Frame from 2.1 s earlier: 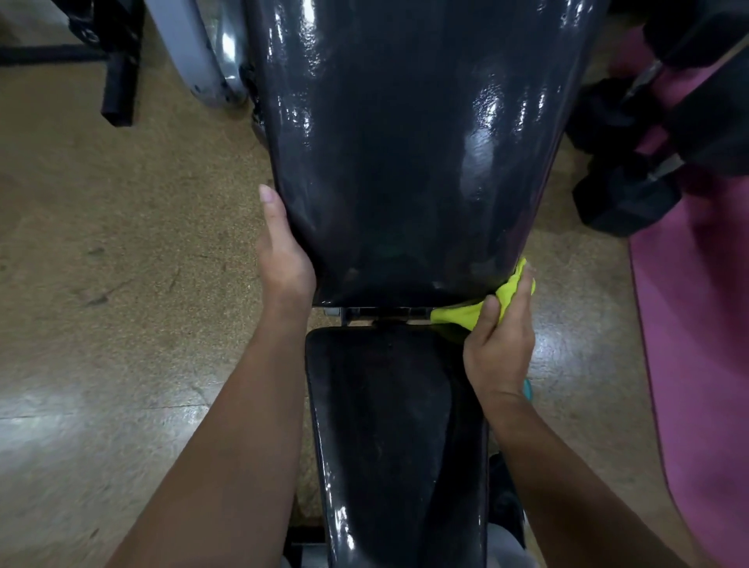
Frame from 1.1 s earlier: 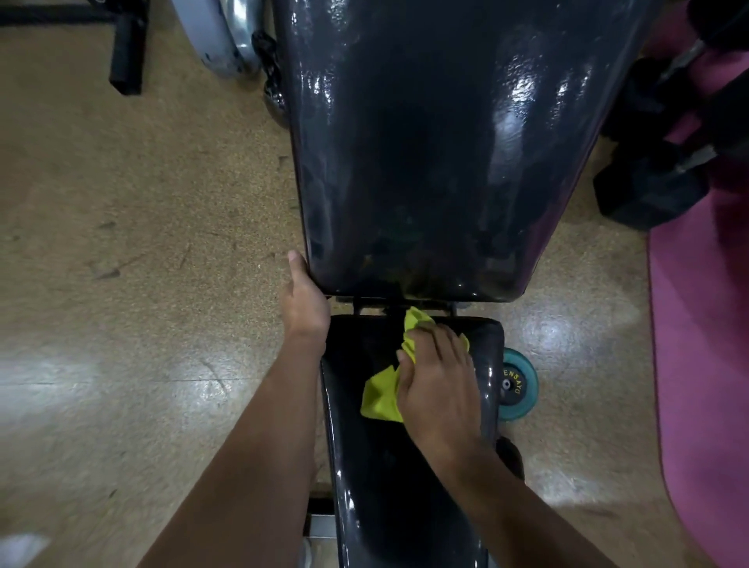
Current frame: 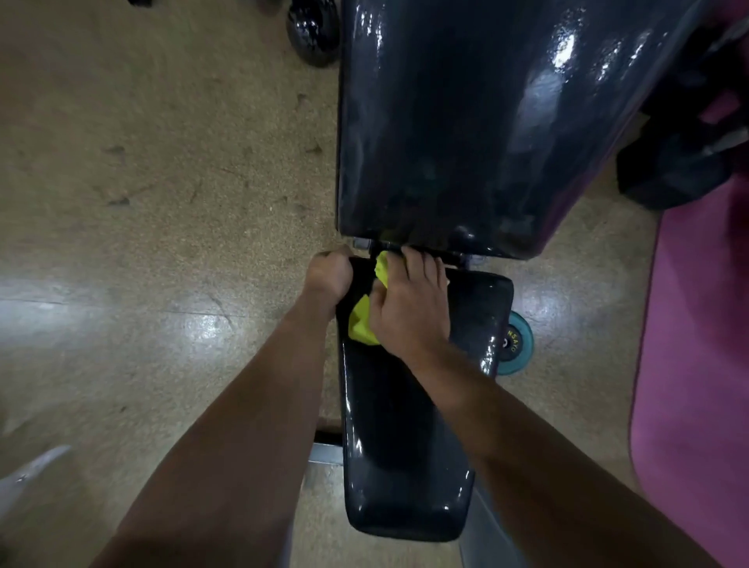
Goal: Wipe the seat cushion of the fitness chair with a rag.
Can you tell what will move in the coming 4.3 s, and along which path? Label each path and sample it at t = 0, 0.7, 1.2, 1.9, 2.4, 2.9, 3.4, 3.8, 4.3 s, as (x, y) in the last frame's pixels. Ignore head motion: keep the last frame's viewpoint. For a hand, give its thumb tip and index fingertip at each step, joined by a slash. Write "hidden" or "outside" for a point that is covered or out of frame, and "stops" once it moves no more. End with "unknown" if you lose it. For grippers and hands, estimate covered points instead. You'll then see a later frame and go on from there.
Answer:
yellow-green rag: (377, 300) (351, 305) (355, 330) (380, 317) (399, 332) (449, 345) (475, 340) (466, 359) (455, 365)
left hand: (340, 259)/(352, 262) (341, 254)/(354, 268) (347, 259)/(364, 272) (348, 242)/(359, 274) (350, 246)/(356, 263) (347, 243)/(355, 272) (347, 244)/(355, 274) (345, 240)/(349, 275) (348, 271)/(352, 281)
right hand: (381, 285)/(393, 262) (351, 311)/(358, 266) (363, 333)/(360, 291) (385, 320)/(385, 278) (406, 337)/(404, 294) (455, 348)/(456, 302) (482, 331)/(495, 291) (473, 357)/(481, 313) (461, 362)/(469, 318)

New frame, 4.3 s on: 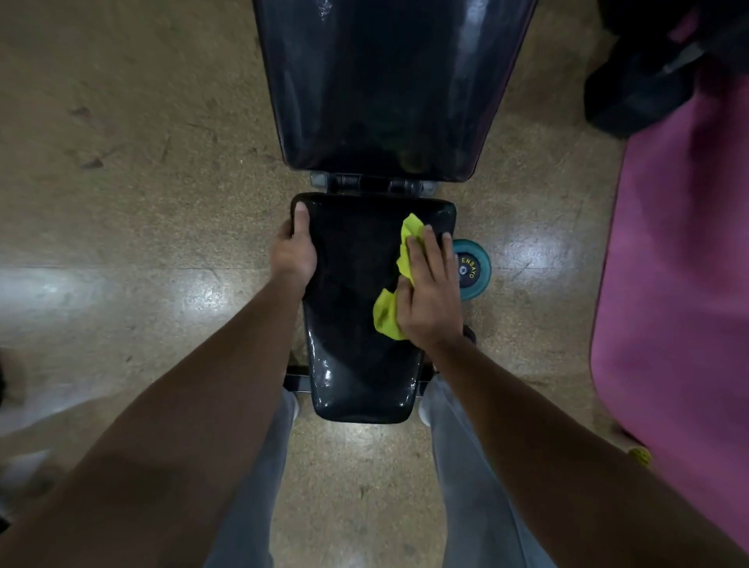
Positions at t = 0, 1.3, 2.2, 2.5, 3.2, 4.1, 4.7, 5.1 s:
yellow-green rag: (401, 281) (322, 288) (324, 325) (327, 334) (338, 383) (401, 380) (412, 331) (426, 239)
left hand: (301, 203)/(311, 216) (290, 209)/(323, 232) (292, 218)/(323, 239) (290, 233)/(318, 256) (289, 220)/(321, 252) (289, 231)/(312, 249) (300, 228)/(309, 227) (299, 228)/(310, 229)
right hand: (405, 277)/(413, 239) (328, 295)/(326, 254) (333, 329)/(331, 291) (336, 338)/(330, 296) (349, 398)/(344, 351) (439, 374)/(421, 376) (433, 331)/(425, 334) (463, 219)/(453, 236)

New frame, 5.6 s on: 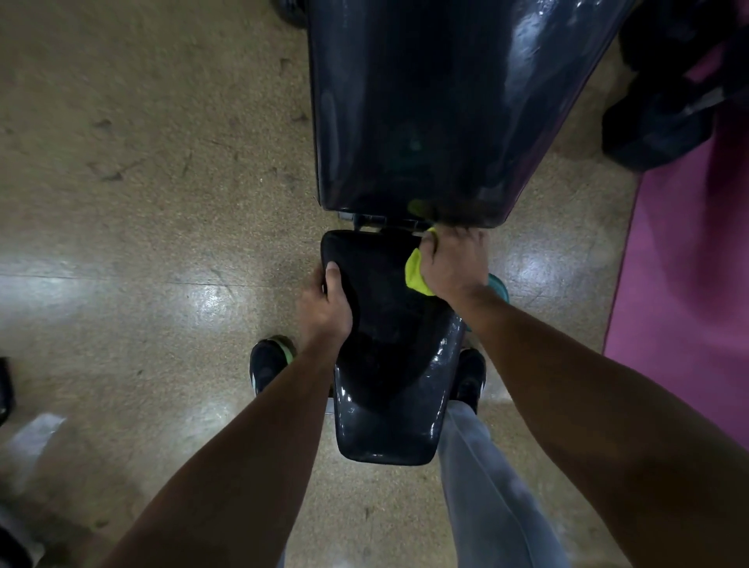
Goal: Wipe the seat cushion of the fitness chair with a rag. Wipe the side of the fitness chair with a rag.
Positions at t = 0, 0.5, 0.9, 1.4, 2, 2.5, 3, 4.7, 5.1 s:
yellow-green rag: (420, 266) (342, 269) (326, 280) (326, 239) (324, 340) (326, 349) (327, 414) (480, 303) (551, 209)
left hand: (329, 265)/(336, 264) (307, 259)/(334, 271) (287, 218)/(312, 223) (313, 242)/(316, 224) (317, 352)/(332, 358) (317, 367)/(333, 371) (325, 438)/(342, 426) (474, 248)/(479, 283) (544, 218)/(565, 237)
right hand: (432, 230)/(438, 242) (338, 236)/(347, 227) (309, 232)/(301, 215) (356, 237)/(367, 236) (353, 236)/(367, 235) (350, 276)/(367, 236) (356, 304)/(368, 263) (502, 263)/(491, 286) unknown

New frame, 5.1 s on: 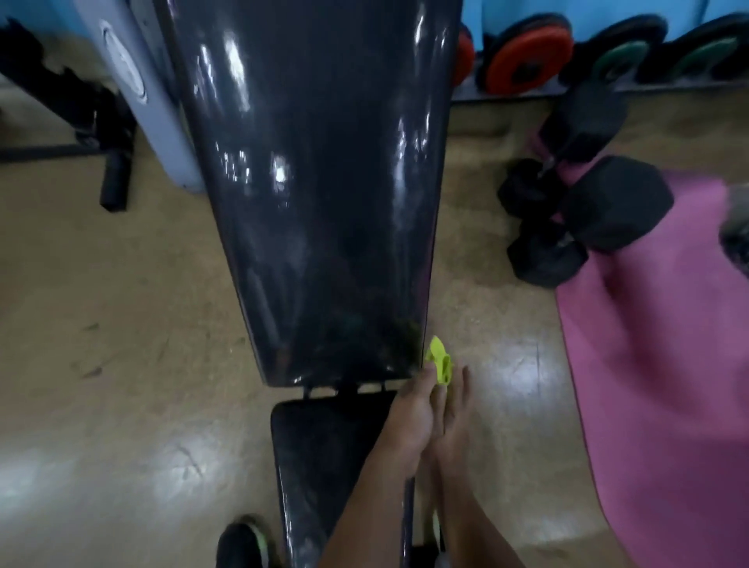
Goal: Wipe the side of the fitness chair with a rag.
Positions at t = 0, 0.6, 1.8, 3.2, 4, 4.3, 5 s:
yellow-green rag: (440, 362) (496, 89) outside outside outside outside (453, 2)
left hand: (436, 370)/(457, 383) outside outside outside outside outside outside

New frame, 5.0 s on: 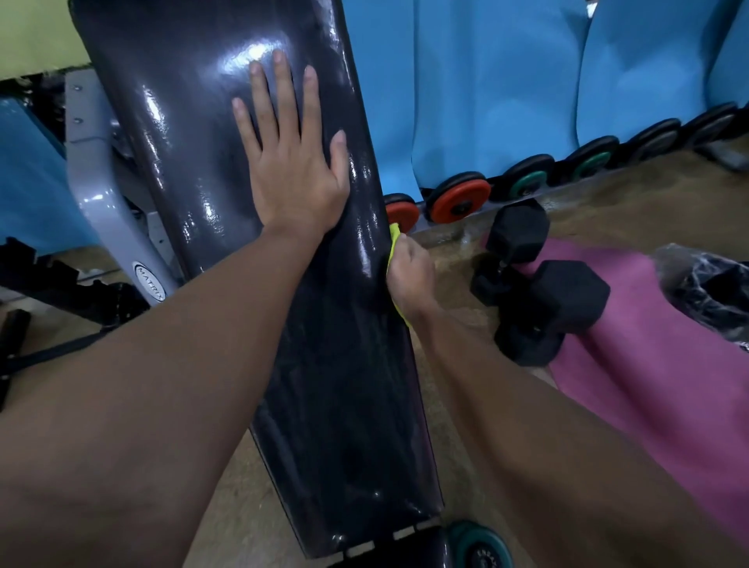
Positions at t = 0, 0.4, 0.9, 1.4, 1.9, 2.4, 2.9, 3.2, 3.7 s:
yellow-green rag: (392, 267) (380, 229) (390, 274) (411, 359) (411, 363) (409, 352) (417, 379) (424, 415) (421, 400)
left hand: (334, 131)/(297, 66) (337, 138)/(298, 69) (343, 143)/(300, 76) (369, 214)/(332, 153) (375, 231)/(336, 173) (386, 275)/(354, 222) (387, 311)/(361, 265) stops
right hand: (404, 237)/(386, 258) (393, 193)/(377, 208) (402, 235)/(383, 250) (417, 324)/(405, 347) (417, 331)/(403, 352) (419, 322)/(402, 336) (420, 349)/(404, 353) (426, 385)/(416, 400) (426, 373)/(411, 371)

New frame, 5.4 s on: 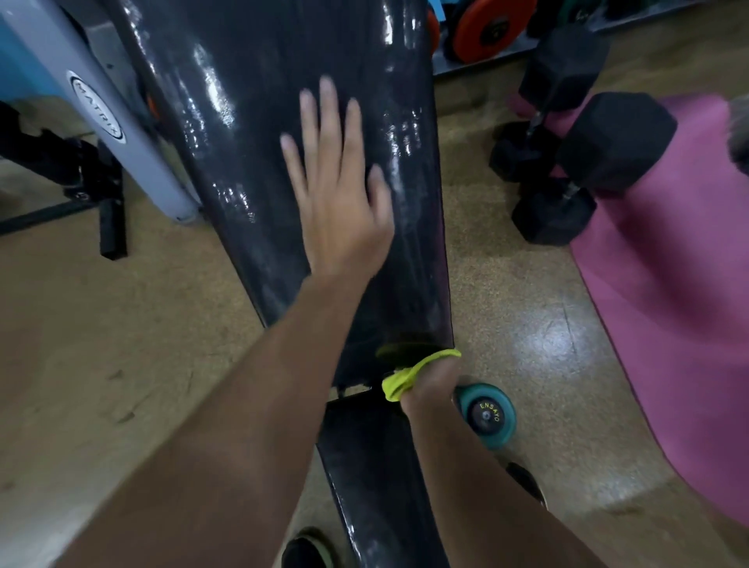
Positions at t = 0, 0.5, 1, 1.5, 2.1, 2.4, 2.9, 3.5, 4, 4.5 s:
yellow-green rag: hidden hidden hidden (273, 371) (275, 350) (274, 335) (254, 305) (239, 263) (214, 202) (189, 153)
left hand: (361, 169)/(338, 104) (289, 397)/(302, 403) unknown

